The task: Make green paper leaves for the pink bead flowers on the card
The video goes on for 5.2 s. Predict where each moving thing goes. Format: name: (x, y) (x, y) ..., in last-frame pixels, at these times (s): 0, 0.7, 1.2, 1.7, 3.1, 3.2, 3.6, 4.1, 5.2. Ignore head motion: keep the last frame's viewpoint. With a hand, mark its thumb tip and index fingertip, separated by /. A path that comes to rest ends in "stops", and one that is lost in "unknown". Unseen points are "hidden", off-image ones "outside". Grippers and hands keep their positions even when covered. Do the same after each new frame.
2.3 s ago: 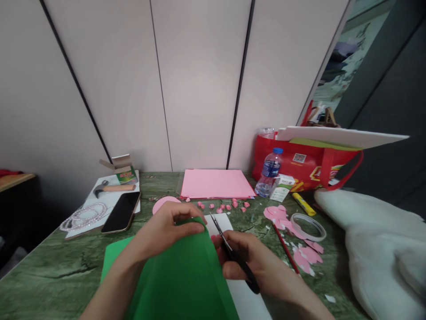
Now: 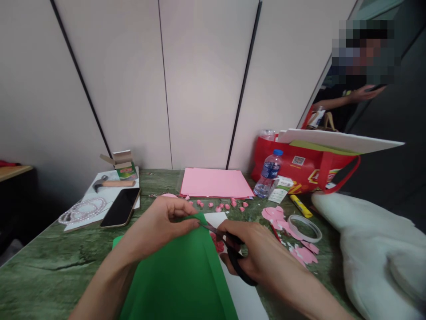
green paper sheet: (180, 276) (182, 263) (182, 264) (180, 265) (174, 272) (174, 270) (175, 274) stops
black-handled scissors: (230, 244) (226, 240) (226, 239) (224, 239) (218, 246) (218, 245) (217, 246) (214, 245) (209, 242)
left hand: (202, 224)/(200, 229) (201, 220)/(200, 222) (201, 219)/(199, 221) (201, 219)/(200, 222) (199, 222)/(195, 224) (198, 222)/(195, 224) (196, 222)/(197, 224) (197, 215)/(194, 228) (199, 214)/(195, 221)
right hand: (234, 254)/(227, 252) (231, 246)/(225, 246) (233, 247)/(224, 247) (231, 248)/(223, 248) (218, 247)/(207, 246) (218, 248)/(206, 246) (219, 250)/(205, 243) (215, 249)/(203, 240) (202, 250)/(193, 239)

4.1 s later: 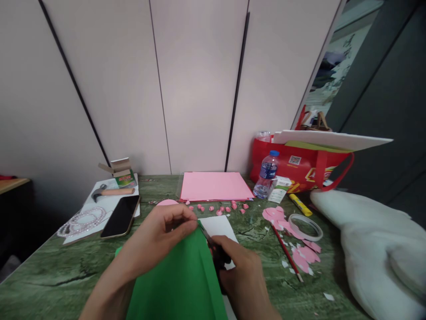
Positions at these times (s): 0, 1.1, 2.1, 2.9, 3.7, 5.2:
green paper sheet: (178, 283) (180, 285) (188, 283) (195, 279) (179, 283) (176, 226)
black-handled scissors: (217, 251) (212, 248) (214, 238) (229, 245) (266, 239) (226, 207)
left hand: (198, 221)/(196, 235) (200, 220)/(197, 228) (208, 219)/(204, 227) (212, 216)/(209, 225) (196, 218)/(197, 219) outside/(240, 279)
right hand: (218, 255)/(206, 246) (205, 257)/(196, 245) (208, 255)/(199, 240) (217, 248)/(217, 247) (253, 242)/(254, 237) (206, 216)/(214, 203)

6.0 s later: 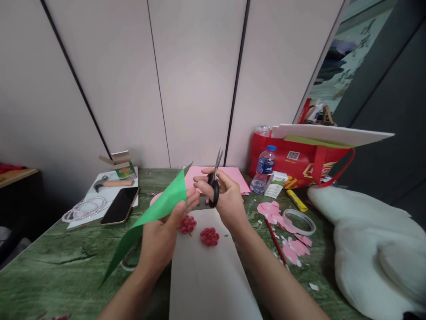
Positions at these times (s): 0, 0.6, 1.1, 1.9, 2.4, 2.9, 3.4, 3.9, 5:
green paper sheet: (154, 214) (140, 194) (159, 194) (157, 197) (157, 197) (156, 197) (156, 197) (154, 196) (153, 208)
black-handled scissors: (214, 182) (198, 221) (203, 215) (205, 215) (206, 217) (205, 217) (204, 218) (205, 218) (201, 224)
left hand: (189, 201)/(193, 191) (182, 183)/(177, 190) (191, 190)/(188, 197) (190, 194)/(191, 207) (190, 194)/(190, 206) (190, 194)/(190, 206) (191, 194)/(189, 205) (186, 188)/(180, 197) (184, 197)/(186, 205)
right hand: (197, 187)/(205, 178) (182, 233)/(186, 224) (188, 227)/(192, 221) (192, 230)/(196, 221) (186, 232)/(195, 221) (186, 231)/(196, 223) (184, 229)/(198, 225) (184, 227)/(198, 225) (180, 232)/(190, 226)

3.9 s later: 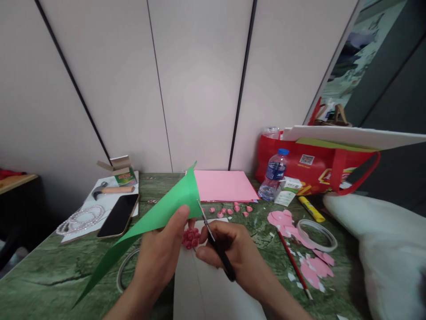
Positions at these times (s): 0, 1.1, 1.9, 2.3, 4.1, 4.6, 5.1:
green paper sheet: (153, 219) (152, 230) (156, 233) (157, 233) (158, 221) (151, 216) (164, 212)
black-handled scissors: (215, 244) (212, 253) (209, 259) (208, 258) (216, 246) (218, 245) (220, 247)
left hand: (192, 207)/(185, 217) (189, 216)/(191, 224) (191, 218)/(195, 242) (196, 231)/(195, 237) (198, 217)/(197, 217) (196, 213)/(189, 212) (201, 213)/(193, 214)
right hand: (190, 259)/(206, 252) (185, 267)/(197, 254) (180, 268)/(194, 261) (178, 268)/(194, 264) (191, 262)/(204, 244) (191, 267)/(204, 243) (193, 272)/(210, 250)

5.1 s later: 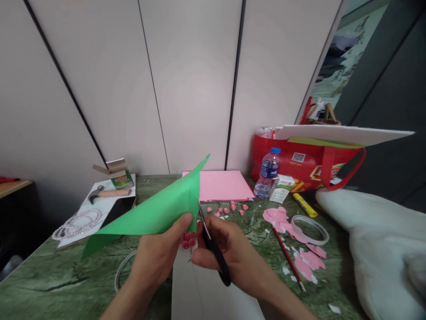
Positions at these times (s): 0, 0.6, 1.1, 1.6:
green paper sheet: (158, 212) (178, 200) (174, 201) (173, 201)

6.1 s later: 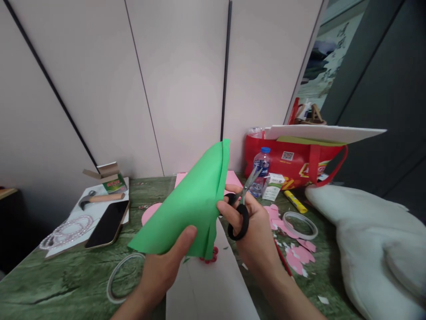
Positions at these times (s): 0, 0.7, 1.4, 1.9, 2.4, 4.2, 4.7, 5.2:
green paper sheet: (188, 209) (182, 214) (159, 205) (167, 203) (169, 204) (165, 228) (144, 312) outside
black-handled scissors: (242, 203) (241, 205) (217, 222) (215, 228) (214, 228) (208, 244) (216, 265) (229, 281)
right hand: (218, 202)/(223, 189) (218, 204)/(224, 192) (197, 238)/(203, 217) (191, 253)/(203, 224) (193, 258)/(203, 227) (184, 276)/(201, 246) (195, 295)/(207, 275) (237, 281)/(229, 289)

